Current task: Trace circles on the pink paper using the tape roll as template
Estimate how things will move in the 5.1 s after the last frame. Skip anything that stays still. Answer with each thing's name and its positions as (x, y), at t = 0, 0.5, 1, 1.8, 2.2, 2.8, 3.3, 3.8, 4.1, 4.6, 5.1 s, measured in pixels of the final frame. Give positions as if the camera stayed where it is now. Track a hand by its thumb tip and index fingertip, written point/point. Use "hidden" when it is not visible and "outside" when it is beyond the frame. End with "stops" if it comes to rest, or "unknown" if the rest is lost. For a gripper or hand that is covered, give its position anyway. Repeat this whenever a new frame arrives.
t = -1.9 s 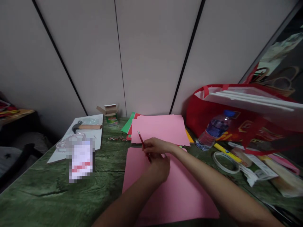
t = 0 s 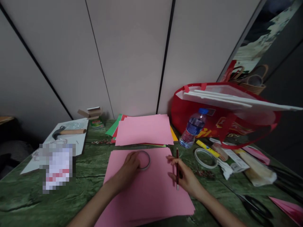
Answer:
red pencil: (177, 168) (179, 167) (180, 168) (180, 171) (185, 168) (182, 170) (182, 170) (189, 157) (161, 138) (154, 139) (150, 143)
thin tape roll: (142, 160) (164, 158) (164, 160) (163, 157) (163, 157) (163, 157) stops
left hand: (135, 167)/(139, 168) (163, 168)/(165, 169) (161, 170)/(164, 169) (156, 171)/(162, 169) (157, 171)/(162, 166) (157, 172)/(162, 165) (166, 177)/(168, 170) (165, 177)/(167, 169) (166, 178)/(166, 171) (166, 178)/(166, 171) (168, 176)/(166, 173)
right hand: (169, 173)/(171, 167) (169, 173)/(175, 167) (170, 171)/(176, 168) (178, 171)/(178, 173) (181, 171)/(181, 169) (180, 172)/(178, 172) (179, 170)/(178, 171) (178, 152)/(173, 149) (154, 140)/(154, 144) (152, 142)/(154, 148) (149, 146)/(152, 152)

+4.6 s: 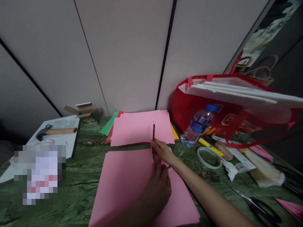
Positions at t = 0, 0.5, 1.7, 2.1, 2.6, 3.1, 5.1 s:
red pencil: (153, 139) (150, 143) (150, 137) (160, 133) (173, 136) (186, 150) (198, 174)
left hand: (167, 181)/(167, 173) (169, 178)/(167, 175) (167, 185)/(167, 176) (166, 186)/(167, 174) (165, 189)/(166, 175) (163, 187)/(165, 175) (162, 155)/(164, 157)
right hand: (152, 142)/(153, 149) (148, 147)/(152, 154) (148, 142)/(152, 147) (157, 139)/(160, 143) (167, 141)/(167, 145) (177, 151)/(176, 153) (186, 166)/(181, 166)

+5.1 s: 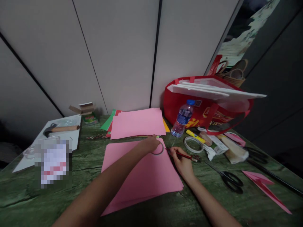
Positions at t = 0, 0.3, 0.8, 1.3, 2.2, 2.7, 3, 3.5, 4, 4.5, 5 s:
red pencil: (182, 155) (181, 159) (175, 165) (157, 168) (167, 176) (179, 170) (180, 188) (184, 184) (186, 184) (186, 183) (174, 146)
thin tape roll: (157, 148) (157, 148) (157, 148) (156, 148) (156, 148) (156, 149) (157, 148) (157, 153) (161, 169) stops
left hand: (155, 144)/(157, 146) (153, 144)/(158, 145) (152, 147)/(159, 144) (150, 150)/(160, 143) (151, 148)/(159, 144) (152, 146)/(158, 145) (147, 151)/(148, 155) (144, 161)/(151, 162) (152, 180)/(157, 180) (155, 181)/(158, 177) (155, 180)/(158, 177)
right hand: (172, 150)/(170, 151) (171, 153)/(170, 156) (164, 161)/(162, 162) (154, 165)/(150, 159) (164, 171)/(157, 168) (174, 166)/(168, 160) (172, 187)/(166, 176) (172, 189)/(174, 180) (172, 189)/(177, 182) (172, 190)/(177, 181) (175, 143)/(171, 151)

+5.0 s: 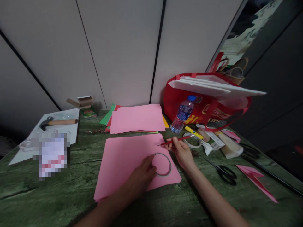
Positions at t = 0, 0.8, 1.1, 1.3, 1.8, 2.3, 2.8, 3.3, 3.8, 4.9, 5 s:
red pencil: (174, 141) (172, 143) (173, 142) (173, 142) (169, 140) (164, 138) (164, 139) (171, 140) (183, 148) (192, 192) (191, 195)
left hand: (154, 173)/(156, 171) (159, 175)/(165, 167) (166, 174)/(169, 167) (169, 178)/(170, 167) (168, 177)/(170, 168) (169, 177)/(171, 167) (169, 177)/(171, 168) (168, 176)/(171, 168) (164, 174)/(170, 168) (161, 171)/(167, 173) (161, 170)/(167, 173)
right hand: (175, 138)/(171, 145) (169, 141)/(168, 147) (168, 142)/(166, 144) (167, 142)/(165, 145) (164, 141)/(164, 139) (160, 143)/(159, 140) (162, 143)/(160, 139) (168, 142)/(167, 141) (176, 149)/(176, 147) (181, 183)/(175, 176) (181, 185)/(175, 177)

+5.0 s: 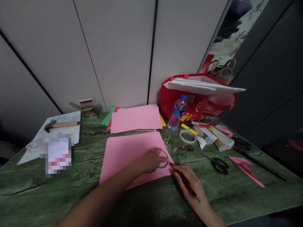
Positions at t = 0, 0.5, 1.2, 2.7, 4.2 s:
red pencil: (185, 182) (183, 189) (172, 193) (163, 188) (142, 146)
left hand: (159, 163)/(164, 166) (161, 161)/(166, 164) (162, 162)/(166, 163) (162, 159)/(169, 156) (166, 172)/(165, 161)
right hand: (176, 175)/(171, 169) (175, 183)/(168, 176) (166, 188)/(156, 178) (160, 178)/(151, 173) (144, 149)/(138, 148)

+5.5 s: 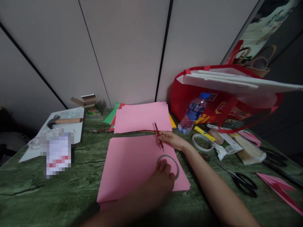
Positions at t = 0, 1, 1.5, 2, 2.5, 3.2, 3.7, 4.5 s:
red pencil: (159, 137) (160, 136) (160, 136) (160, 136) (159, 137) (151, 133) (145, 141) (144, 142)
thin tape roll: (168, 168) (131, 161) (138, 171) (138, 172) (139, 172) stops
left hand: (168, 183)/(172, 176) (124, 172)/(127, 172) (136, 183)/(138, 185) (135, 189)/(141, 188) (137, 192)/(143, 193) (145, 180)/(152, 173) (149, 183)/(152, 169) (148, 181)/(153, 170)
right hand: (158, 137)/(156, 138) (158, 136)/(158, 137) (158, 136)/(157, 137) (157, 136)/(157, 138) (157, 136)/(157, 137) (147, 136)/(149, 140) (141, 144)/(142, 144) (141, 146)/(140, 145)

